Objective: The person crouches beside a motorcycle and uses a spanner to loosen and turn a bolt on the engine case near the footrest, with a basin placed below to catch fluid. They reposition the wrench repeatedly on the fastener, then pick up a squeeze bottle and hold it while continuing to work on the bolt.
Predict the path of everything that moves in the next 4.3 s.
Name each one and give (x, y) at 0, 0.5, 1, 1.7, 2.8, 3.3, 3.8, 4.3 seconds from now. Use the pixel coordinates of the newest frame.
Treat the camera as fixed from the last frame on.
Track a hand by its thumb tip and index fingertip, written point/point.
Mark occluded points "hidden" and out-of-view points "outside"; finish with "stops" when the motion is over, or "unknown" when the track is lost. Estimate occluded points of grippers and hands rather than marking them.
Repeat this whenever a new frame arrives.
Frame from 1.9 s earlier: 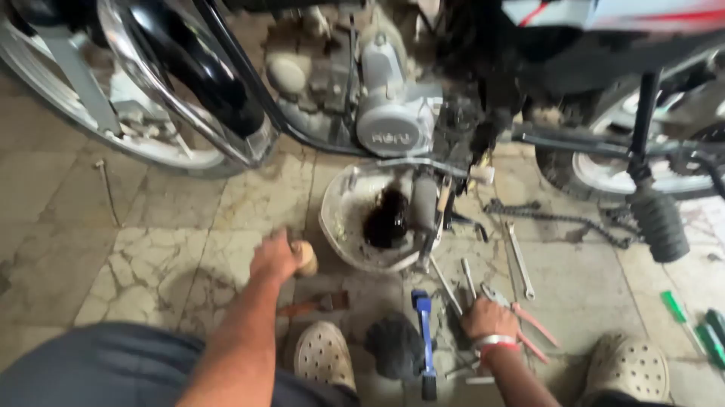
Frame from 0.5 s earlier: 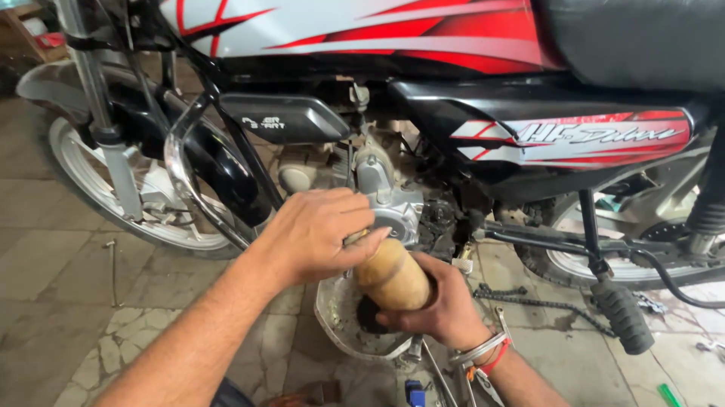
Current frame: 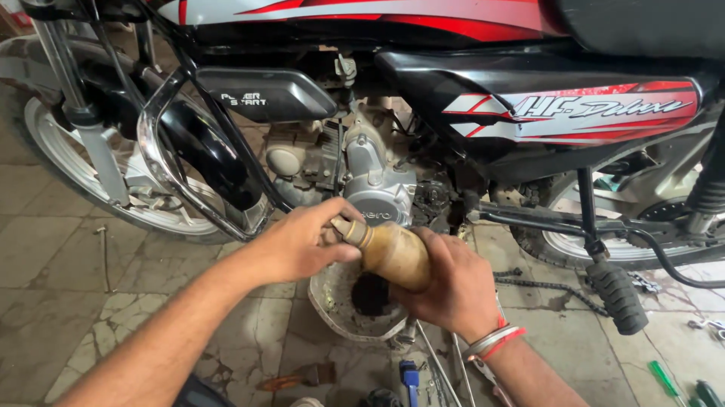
yellowish plastic squeeze bottle: (393, 254) (397, 252) (399, 241) (410, 210) (392, 136) (394, 138) (401, 136) (359, 146)
bottle nozzle cap: (346, 228) (345, 223) (342, 205) hidden hidden hidden hidden hidden
left hand: (363, 251)/(357, 224) (367, 241)/(357, 227) (376, 209)/(371, 197) (336, 114)/(345, 151) (348, 61)/(358, 86) (341, 59)/(357, 88) (359, 56)/(360, 98) (393, 156)/(348, 143)
right hand: (397, 287)/(414, 226) (401, 283)/(414, 224) (401, 274)/(421, 217) (400, 239)/(437, 197) (367, 156)/(401, 136) (369, 156)/(400, 143) (373, 165)/(406, 154) (382, 183)/(386, 133)

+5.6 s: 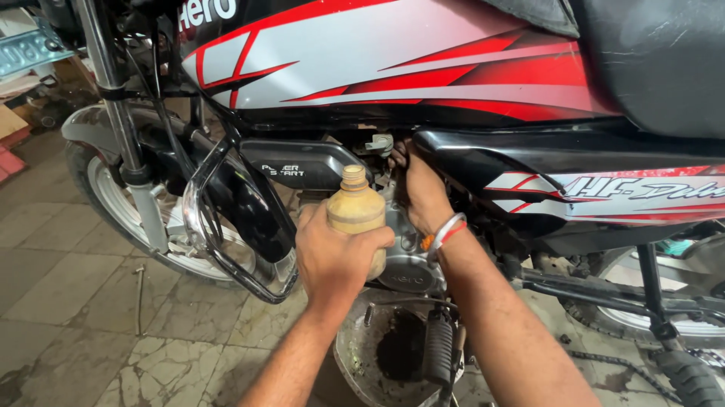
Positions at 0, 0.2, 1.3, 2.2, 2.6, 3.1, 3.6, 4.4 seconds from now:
yellowish plastic squeeze bottle: (357, 215) (364, 212) (363, 198) (374, 195) (400, 185) (407, 186) (408, 188) (413, 188)
left hand: (385, 232)/(362, 213) (390, 230)/(366, 208) (388, 217)/(379, 205) (410, 202)/(370, 189) (436, 182)/(385, 175) (411, 182)/(378, 192) (375, 143)/(364, 152) (387, 175)/(371, 138)
right hand: (406, 137)/(395, 155) (408, 134)/(410, 149) (408, 138)/(410, 155) (418, 172)/(399, 165) (434, 197)/(412, 193) (417, 214)/(418, 188) (415, 211)/(419, 190) (413, 213)/(425, 184)

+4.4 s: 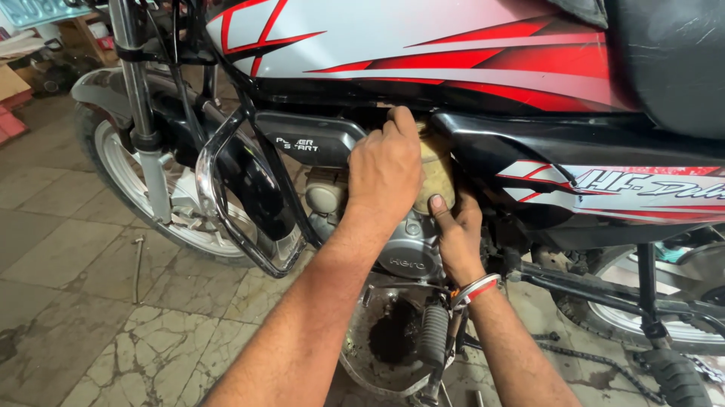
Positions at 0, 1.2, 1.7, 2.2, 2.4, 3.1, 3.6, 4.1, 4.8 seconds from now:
flat dark metal tool: hidden outside outside outside outside outside (510, 304) (477, 259) (478, 269)
right hand: (431, 197)/(445, 169) (516, 330)/(515, 350) outside outside outside outside (507, 337)/(512, 331) (465, 274)/(465, 266) (464, 282)/(470, 274)

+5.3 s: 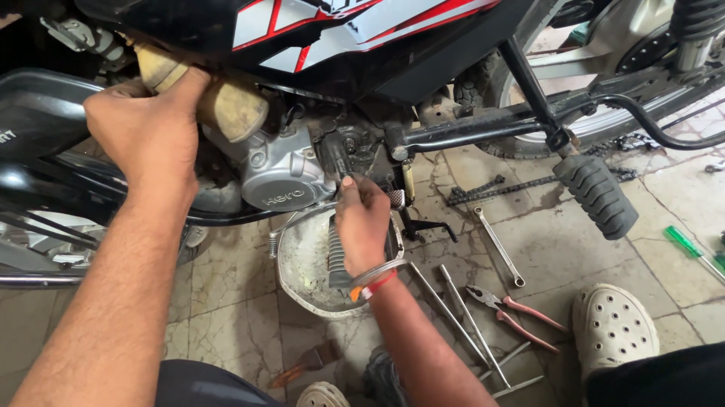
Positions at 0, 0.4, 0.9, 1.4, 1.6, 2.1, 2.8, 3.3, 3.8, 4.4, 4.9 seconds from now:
flat dark metal tool: (340, 165) (355, 166) (353, 159) (346, 158) (346, 160) (346, 161) (371, 168) stops
right hand: (345, 180)/(341, 191) (364, 187)/(363, 182) (359, 179)/(354, 182) (354, 179)/(340, 175) (355, 179)/(342, 176) (357, 181)/(348, 176) (376, 186)/(367, 191) (369, 181)/(357, 180) stops

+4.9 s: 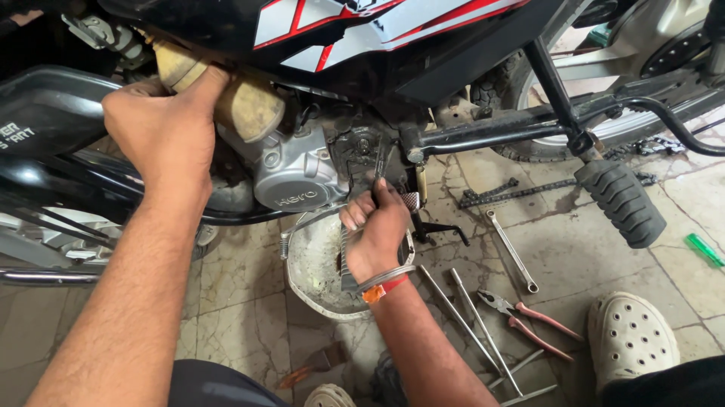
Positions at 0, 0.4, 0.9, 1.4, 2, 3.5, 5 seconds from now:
flat dark metal tool: (379, 165) (381, 167) (371, 152) (357, 155) (363, 156) (366, 167) (386, 166)
left hand: (225, 61)/(208, 73) (224, 63)/(206, 76) (222, 60)/(205, 76) (215, 64)/(203, 73) (219, 53)/(202, 69) (224, 60)/(201, 85) (211, 64)/(193, 95)
right hand: (382, 181)/(369, 178) (382, 181)/(372, 179) (371, 170)/(361, 172) (365, 173)/(353, 176) (370, 178)/(369, 178) (372, 186)/(372, 193) (387, 183)/(387, 169)

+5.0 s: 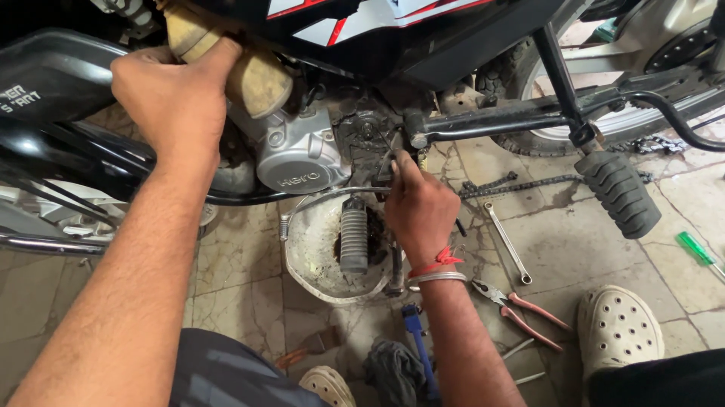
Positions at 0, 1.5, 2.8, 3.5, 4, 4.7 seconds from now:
flat dark metal tool: (397, 151) (436, 152) (436, 159) (364, 172) (362, 168) (360, 165)
left hand: (230, 37)/(210, 68) (228, 37)/(209, 54) (232, 29)/(205, 54) (226, 33)/(204, 63) (232, 35)/(208, 64) (236, 34)/(209, 57)
right hand: (397, 168)/(398, 154) (421, 150)/(426, 144) (439, 170)/(442, 167) (361, 180)/(353, 180) (363, 174)/(359, 174) (358, 163)/(350, 165)

